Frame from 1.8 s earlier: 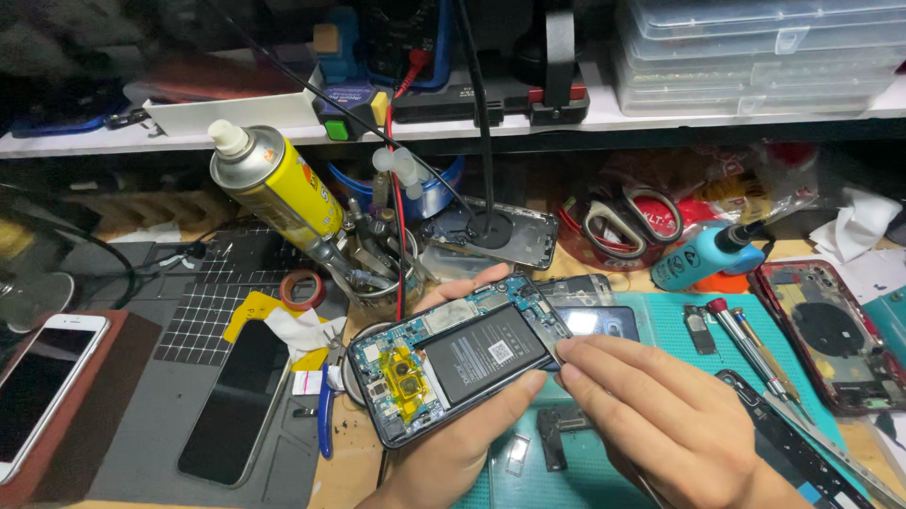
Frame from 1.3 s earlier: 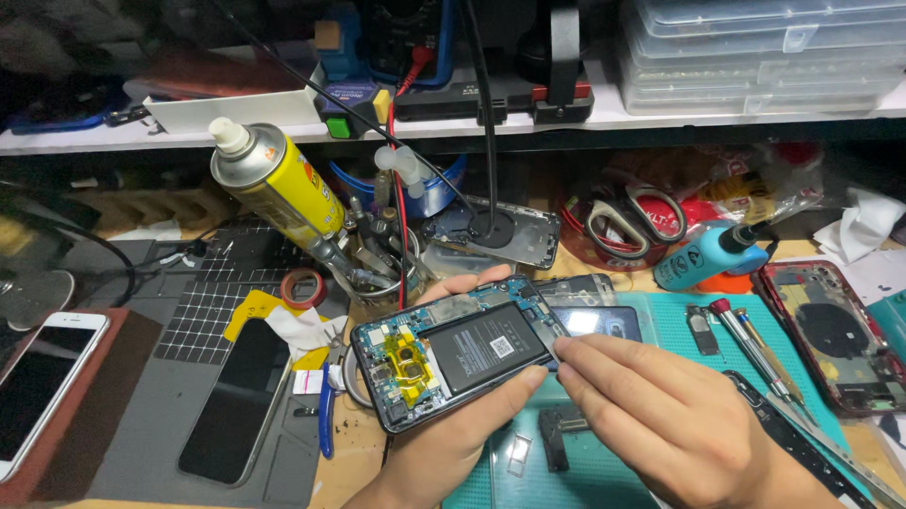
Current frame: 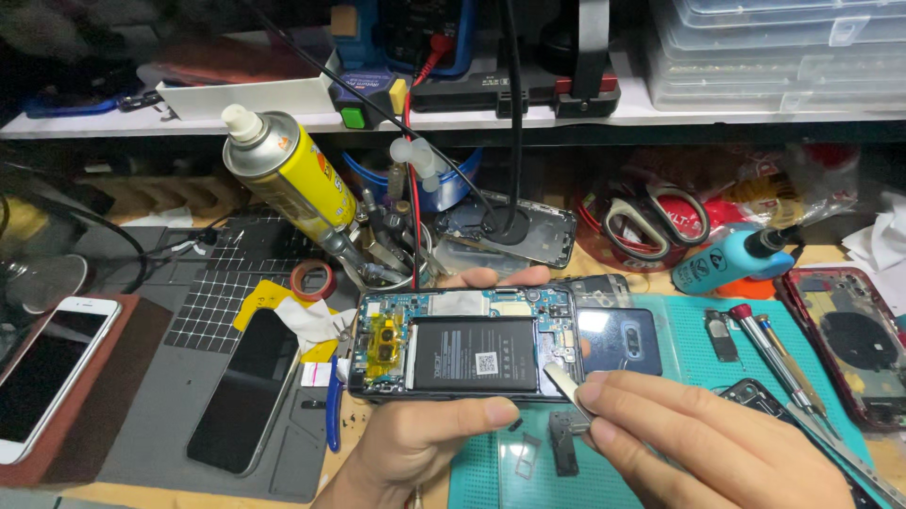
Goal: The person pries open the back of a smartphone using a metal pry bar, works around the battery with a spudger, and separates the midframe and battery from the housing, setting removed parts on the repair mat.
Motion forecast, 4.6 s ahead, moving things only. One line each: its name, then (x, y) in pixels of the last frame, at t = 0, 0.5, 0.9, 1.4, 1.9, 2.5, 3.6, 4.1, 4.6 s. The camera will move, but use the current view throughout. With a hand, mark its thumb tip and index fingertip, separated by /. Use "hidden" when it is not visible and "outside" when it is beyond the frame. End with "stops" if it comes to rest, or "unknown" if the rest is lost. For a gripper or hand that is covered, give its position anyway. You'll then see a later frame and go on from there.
opened smartphone with exposed battery and circuit board: (464, 344) (474, 337) (487, 313) (494, 295) (485, 325) (479, 323) (475, 361) (473, 364) (468, 365)
flat metal pry tool: (637, 455) (643, 434) (646, 406) (645, 394) (694, 414) (651, 347) (632, 380) (629, 371) (621, 364)
left hand: (511, 410)/(496, 272) (543, 376)/(501, 261) (557, 351)/(512, 246) (556, 341)/(516, 251) (557, 362)/(510, 254) (552, 352)/(504, 250) (554, 377)/(492, 296) (557, 380)/(488, 299) (553, 376)/(477, 296)
right hand: (612, 456)/(601, 418) (631, 439)/(609, 370) (619, 386)/(601, 341) (616, 381)/(606, 332) (634, 379)/(638, 348) (721, 335)/(627, 300) (611, 367)/(601, 358) (610, 367)/(609, 362) (597, 363)/(600, 350)

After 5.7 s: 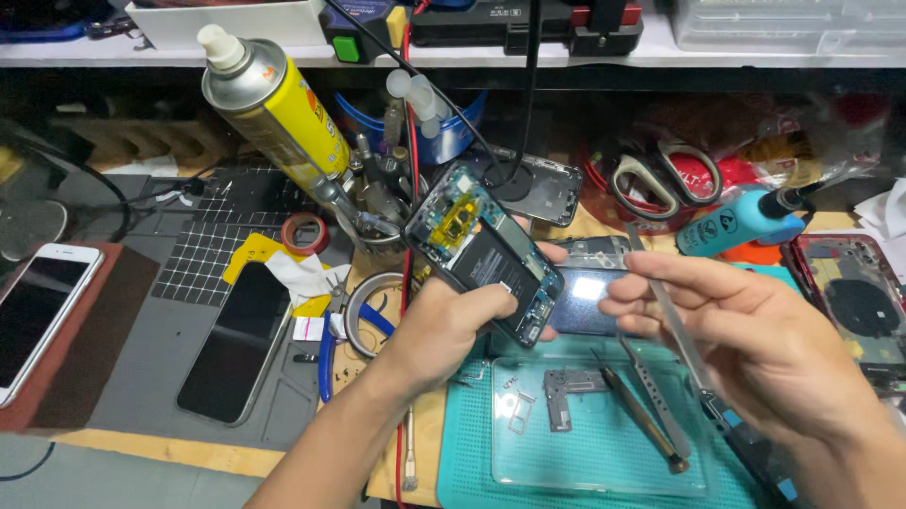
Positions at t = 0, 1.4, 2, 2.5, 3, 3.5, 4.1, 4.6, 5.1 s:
opened smartphone with exposed battery and circuit board: (486, 256) (560, 240) (534, 242) (521, 233) (537, 228) (520, 228) (550, 221) (556, 221) (546, 218)
flat metal pry tool: (670, 314) (703, 313) (676, 353) (720, 328) (717, 320) (676, 401) (690, 407) (684, 331) (678, 391)
left hand: (514, 296)/(537, 228) (559, 271)/(601, 259) (529, 260)/(573, 253) (526, 246)/(582, 219) (534, 252)/(590, 223) (522, 237)/(578, 215) (552, 239)/(596, 227) (570, 232)/(604, 228) (554, 233)/(596, 216)
right hand: (680, 312)/(638, 266) (637, 343)/(620, 328) (593, 373)/(595, 347) (647, 337)/(635, 321) (642, 344)/(626, 330) (622, 383)/(605, 340) (606, 357)/(609, 339) (599, 331)/(606, 319) (591, 340)/(607, 330)

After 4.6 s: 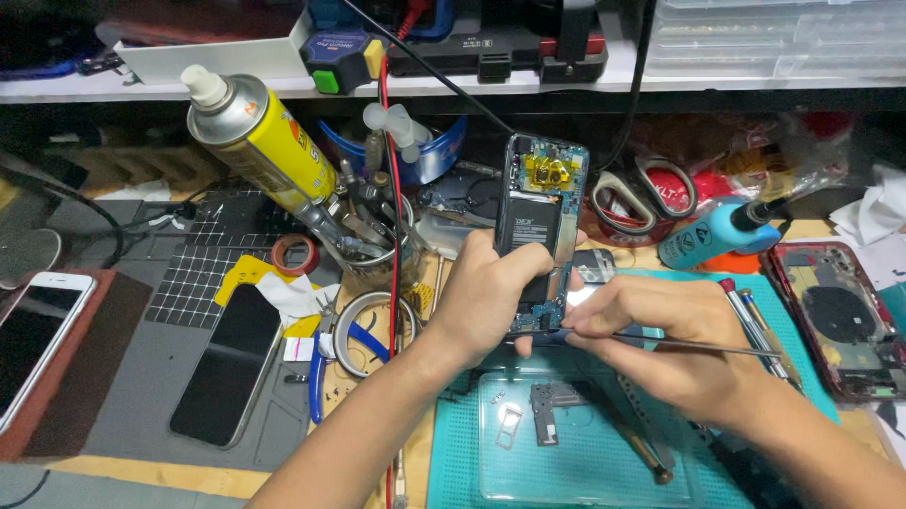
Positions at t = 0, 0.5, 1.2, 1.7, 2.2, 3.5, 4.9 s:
opened smartphone with exposed battery and circuit board: (538, 238) (529, 234) (530, 260) (537, 268) (538, 274) (541, 281) (534, 272)
flat metal pry tool: (665, 342) (660, 403) (741, 403) (746, 430) (750, 437) (739, 475) (738, 458)
left hand: (552, 248)/(586, 242) (536, 249)/(577, 231) (537, 273)/(605, 247) (541, 282)/(616, 253) (540, 283)/(614, 263) (547, 306)/(626, 276) (545, 294)/(620, 259)
right hand: (584, 344)/(590, 332) (575, 354)/(589, 344) (656, 402)/(654, 380) (659, 427)/(660, 414) (662, 432)/(670, 421) (691, 465)/(673, 454) (668, 439)/(662, 417)

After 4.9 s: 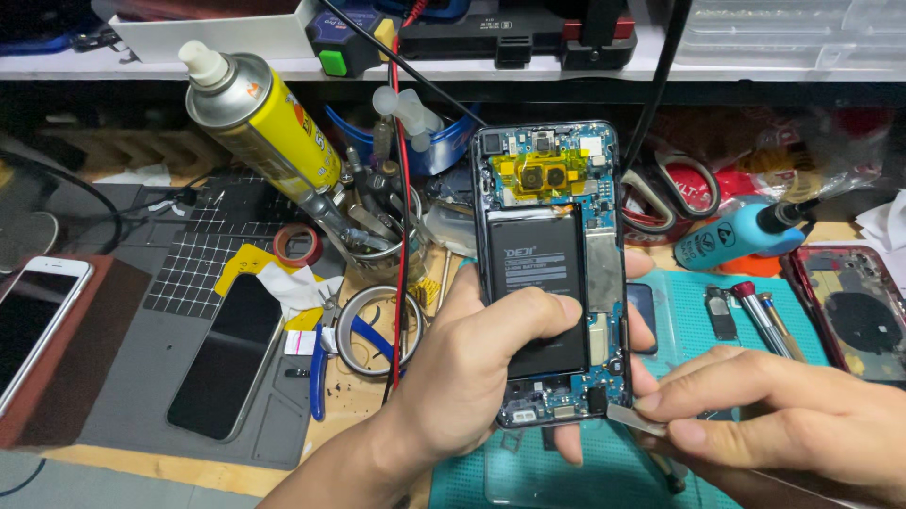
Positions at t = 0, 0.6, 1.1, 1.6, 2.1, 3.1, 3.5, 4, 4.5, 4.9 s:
opened smartphone with exposed battery and circuit board: (549, 271) (552, 271) (543, 267) (552, 282) (564, 289) (557, 310) (563, 309) stops
flat metal pry tool: (757, 471) (757, 469) (772, 393) (786, 408) (774, 392) (712, 265) (732, 249) (734, 247) (730, 242) (735, 238)
left hand: (561, 295)/(640, 260) (563, 296)/(641, 261) (559, 294)/(622, 246) (571, 314)/(623, 266) (571, 315)/(618, 313) (567, 332)/(594, 318) (563, 329)/(593, 307) (562, 310)/(602, 306) stops
right hand: (682, 447)/(678, 426) (670, 444)/(673, 424) (715, 387)/(715, 370) (689, 399)/(681, 379) (783, 352)/(719, 359) (604, 308)/(629, 233) (639, 273)/(638, 234) (635, 276)/(634, 225) stops

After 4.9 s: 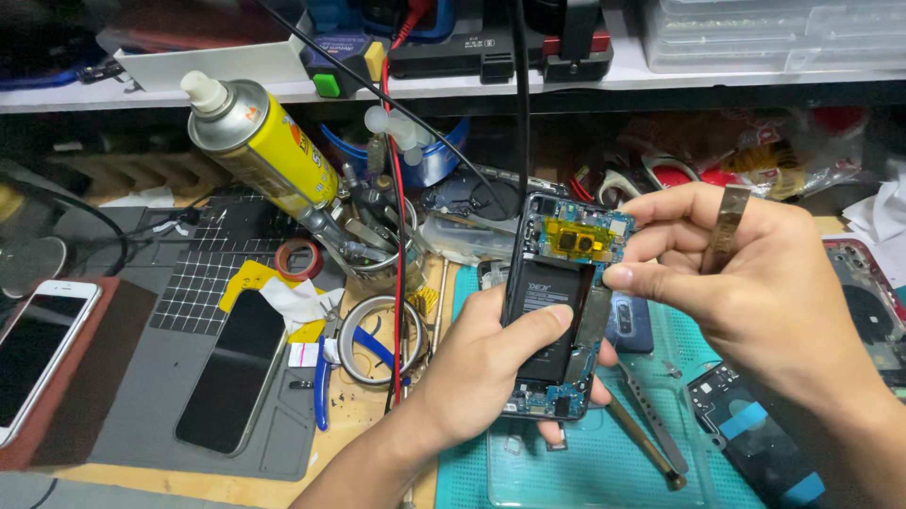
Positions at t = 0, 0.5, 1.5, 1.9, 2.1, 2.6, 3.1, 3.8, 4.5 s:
opened smartphone with exposed battery and circuit board: (559, 307) (561, 303) (560, 303) (573, 325) (586, 314) (552, 307) (529, 326) (489, 292) (472, 298)
flat metal pry tool: (723, 236) (728, 228) (740, 235) (736, 238) (716, 232) (662, 248) (644, 269) (675, 324) (607, 358)
left hand: (561, 308)/(599, 313) (558, 306)/(595, 312) (561, 311)/(601, 326) (586, 336)/(611, 298) (621, 364)/(613, 274) (599, 389)/(556, 261) (579, 396)/(520, 265) (527, 351)/(474, 250) (524, 339)/(453, 256)
right hand: (632, 272)/(631, 225) (630, 271)/(631, 225) (641, 273)/(640, 218) (638, 283)/(636, 223) (624, 281)/(619, 227) (599, 289)/(572, 239) (566, 292)/(550, 256) (647, 330)/(644, 310) (578, 340)/(599, 338)

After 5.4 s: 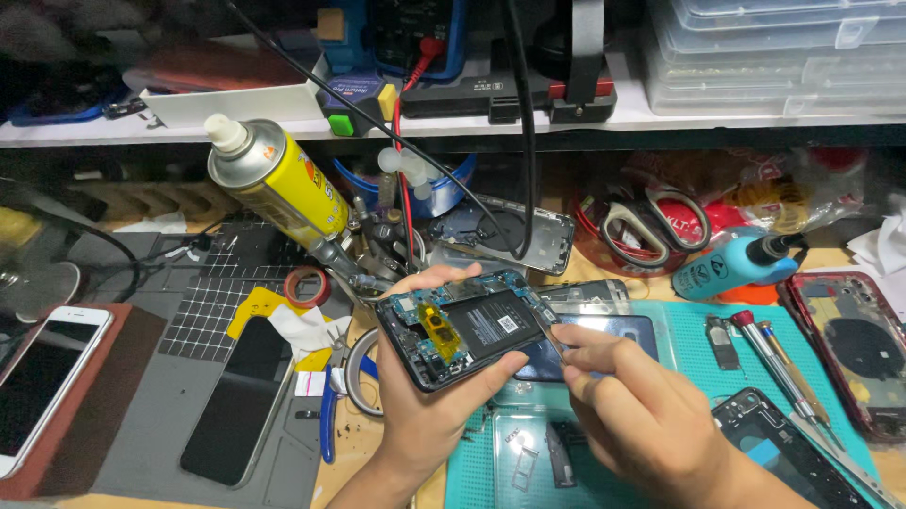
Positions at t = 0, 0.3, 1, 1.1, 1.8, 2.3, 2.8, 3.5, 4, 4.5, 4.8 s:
opened smartphone with exposed battery and circuit board: (467, 327) (465, 329) (469, 342) (467, 340) (465, 340) (464, 340) (461, 339) (453, 330) (471, 316) (486, 334) (493, 341)
flat metal pry tool: (595, 392) (586, 385) (648, 405) (632, 416) (637, 397) (628, 397) (629, 372) (597, 402) (683, 318) (598, 288) (597, 285)
left hand: (522, 366)/(447, 284) (519, 368)/(443, 284) (519, 387)/(447, 291) (519, 385)/(445, 290) (507, 381)/(445, 283) (507, 384)/(440, 283) (509, 383)/(437, 285) (507, 368)/(446, 279) (488, 370)/(455, 255) (483, 372)/(492, 250) (493, 384)/(505, 278)
right hand: (569, 373)/(581, 374) (568, 376)/(579, 380) (603, 381)/(627, 378) (599, 396)/(618, 393) (591, 375)/(611, 373) (582, 370)/(603, 370) (585, 357)/(605, 362) (561, 371)/(582, 378) (645, 296)/(593, 272) (535, 348)/(549, 328) (528, 332)/(536, 316)

